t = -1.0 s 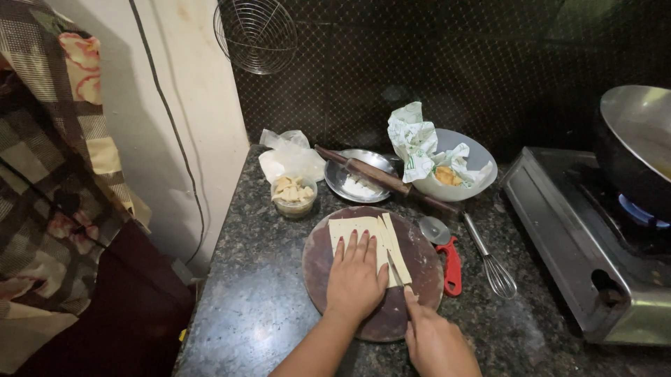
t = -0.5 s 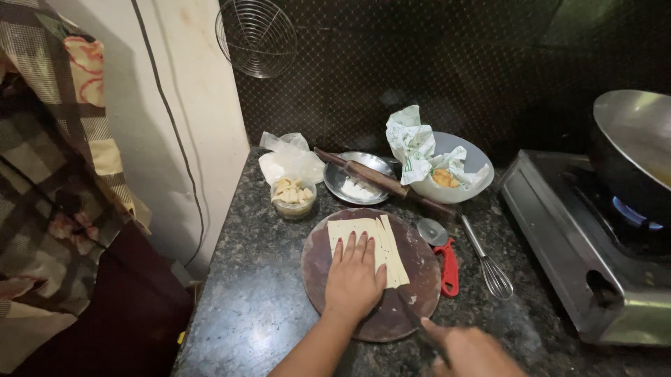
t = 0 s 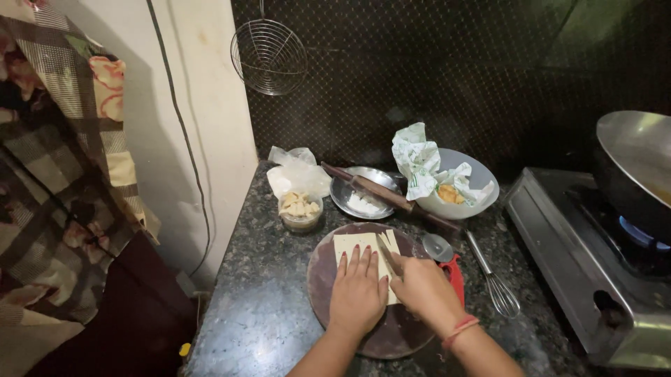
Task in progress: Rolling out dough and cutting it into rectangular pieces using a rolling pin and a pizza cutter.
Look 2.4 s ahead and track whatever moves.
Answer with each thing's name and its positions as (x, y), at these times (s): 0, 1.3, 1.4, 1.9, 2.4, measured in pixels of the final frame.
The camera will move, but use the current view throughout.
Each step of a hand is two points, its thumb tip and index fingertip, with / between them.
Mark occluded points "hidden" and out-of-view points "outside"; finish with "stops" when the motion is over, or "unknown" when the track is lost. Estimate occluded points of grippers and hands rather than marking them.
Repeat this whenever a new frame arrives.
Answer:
small kitchen knife: (388, 257) (393, 284) (394, 285) (400, 303) (400, 264)
right hand: (394, 279)/(392, 252) (405, 329)/(403, 292) (403, 334)/(403, 293) (419, 360)/(413, 313) (408, 292)/(409, 262)

